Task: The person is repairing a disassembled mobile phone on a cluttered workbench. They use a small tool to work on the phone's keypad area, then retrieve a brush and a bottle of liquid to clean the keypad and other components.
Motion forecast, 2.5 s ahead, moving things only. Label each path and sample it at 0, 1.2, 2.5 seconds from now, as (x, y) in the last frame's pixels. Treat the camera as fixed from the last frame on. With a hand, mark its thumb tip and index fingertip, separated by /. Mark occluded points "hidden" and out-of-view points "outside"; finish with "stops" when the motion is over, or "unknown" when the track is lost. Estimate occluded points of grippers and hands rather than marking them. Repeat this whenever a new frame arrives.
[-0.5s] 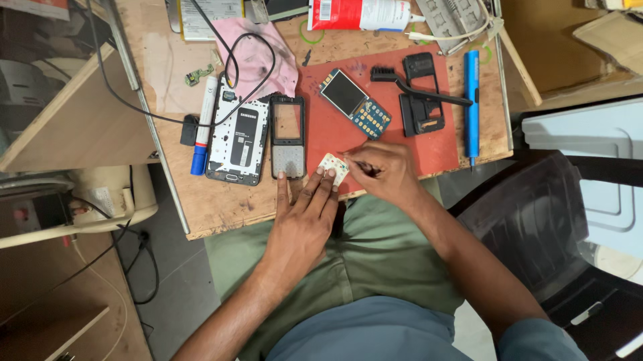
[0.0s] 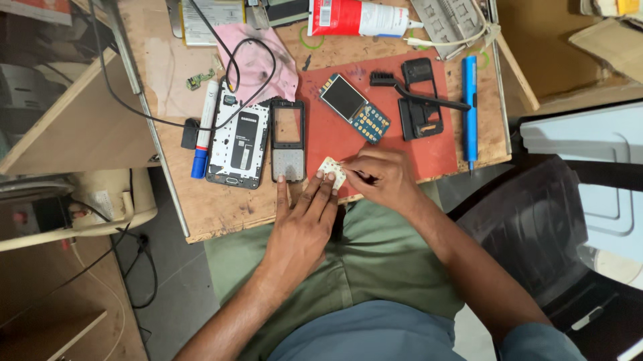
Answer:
right hand: (344, 169)/(346, 163) (349, 165)/(358, 170) (357, 171)/(362, 172)

